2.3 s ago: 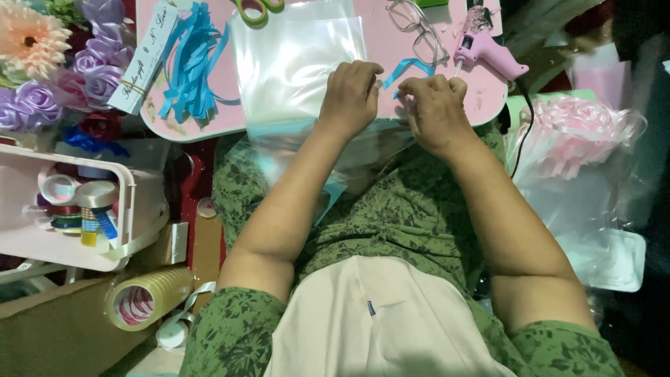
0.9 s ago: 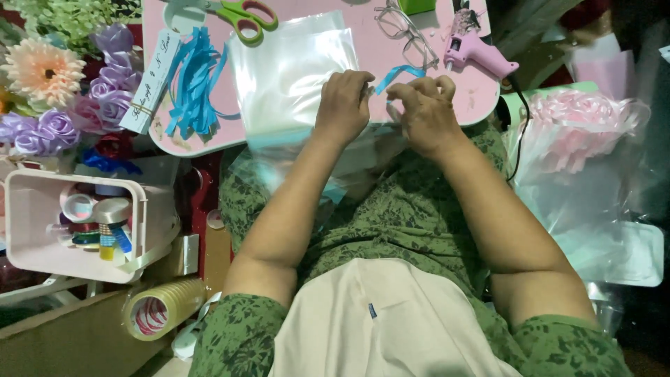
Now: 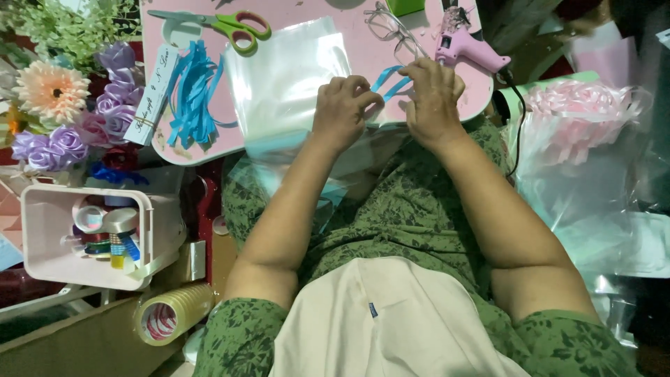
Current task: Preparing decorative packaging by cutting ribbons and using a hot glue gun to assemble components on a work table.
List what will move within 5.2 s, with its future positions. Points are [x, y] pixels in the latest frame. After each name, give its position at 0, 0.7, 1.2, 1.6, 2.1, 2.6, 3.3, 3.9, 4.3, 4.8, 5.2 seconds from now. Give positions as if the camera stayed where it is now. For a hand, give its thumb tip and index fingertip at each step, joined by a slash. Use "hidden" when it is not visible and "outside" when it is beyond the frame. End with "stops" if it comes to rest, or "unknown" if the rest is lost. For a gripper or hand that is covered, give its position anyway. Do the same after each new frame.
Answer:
blue ribbon loop: [392, 81] [394, 86] [394, 86] [394, 86] [429, 108] [376, 89] stops
blue ribbon strip: hidden hidden hidden hidden hidden hidden hidden [296, 156] [370, 195] [371, 199] [371, 185]
clear plastic bag: [298, 108] [298, 108] [298, 108] [297, 112] [327, 157] [295, 119] stops
left hand: [379, 107]/[379, 104] [344, 106]/[364, 84] [322, 185]/[337, 165] [306, 228]/[310, 196] [236, 135]/[244, 114] [224, 140]/[219, 122] [211, 131]/[214, 127] [287, 157]/[283, 134] [358, 198]/[362, 180] [364, 199]/[370, 191] [368, 193]/[370, 196]
right hand: [408, 103]/[401, 72] [437, 125]/[436, 105] [435, 145]/[439, 129] [436, 140]/[446, 124] [446, 139]/[465, 120] [444, 137]/[465, 115] [433, 146]/[445, 127] [423, 147]/[438, 125] [379, 193]/[383, 164] [375, 199]/[375, 170] [373, 186]/[374, 153]

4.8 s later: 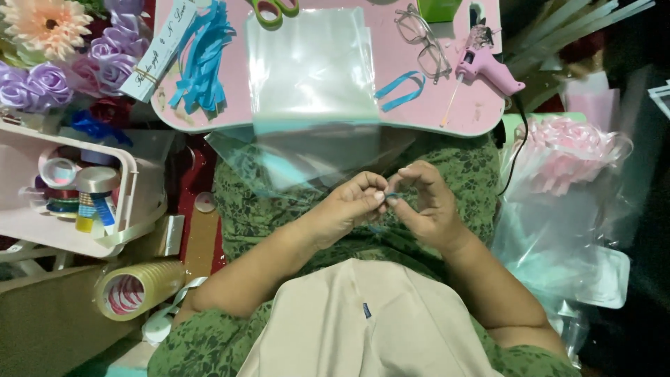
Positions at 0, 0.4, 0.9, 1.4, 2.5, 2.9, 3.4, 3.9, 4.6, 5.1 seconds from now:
pink hot glue gun: [486, 66] [486, 66] [476, 60] [541, 92] [434, 192] [431, 193] [437, 191] [433, 192] [436, 189] [468, 170]
blue ribbon strip: [389, 197] [394, 183] [369, 188] [362, 176] [380, 170] [384, 164] [385, 165] [385, 163] [384, 163] [374, 177]
left hand: [380, 196]/[386, 189] [389, 191]/[390, 194] [372, 168]/[375, 168] [371, 156]/[370, 163] [381, 167]/[383, 167] stops
right hand: [395, 197]/[403, 168] [395, 184]/[403, 151] [484, 79]/[491, 51] [517, 105]/[529, 106] [413, 195]/[432, 188] [417, 194]/[434, 188] [423, 190]/[438, 189] [421, 188]/[439, 192] [420, 189]/[439, 187] [433, 172]/[446, 171]

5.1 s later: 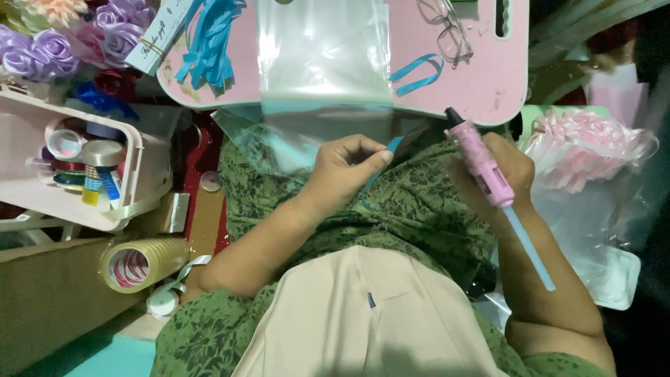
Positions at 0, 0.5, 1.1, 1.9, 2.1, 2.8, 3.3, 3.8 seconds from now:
pink hot glue gun: [481, 162] [519, 94] [504, 53] [507, 59] stops
blue ribbon strip: [381, 164] [385, 159] [383, 143] [393, 155] [439, 140] [430, 50] [425, 49] [423, 51]
left hand: [388, 155]/[389, 153] [390, 144]/[391, 151] [386, 133]/[385, 139] [393, 130]/[395, 138] [384, 121]/[401, 129] [391, 100]/[387, 86] [392, 101]/[386, 82] [389, 100]/[394, 71]
right hand: [443, 163]/[457, 162] [495, 108]/[516, 107] [506, 72]/[527, 32] [399, 136]/[391, 143] [431, 89]/[433, 91] [418, 55]/[424, 62] [410, 54]/[416, 61] [409, 56]/[416, 62]

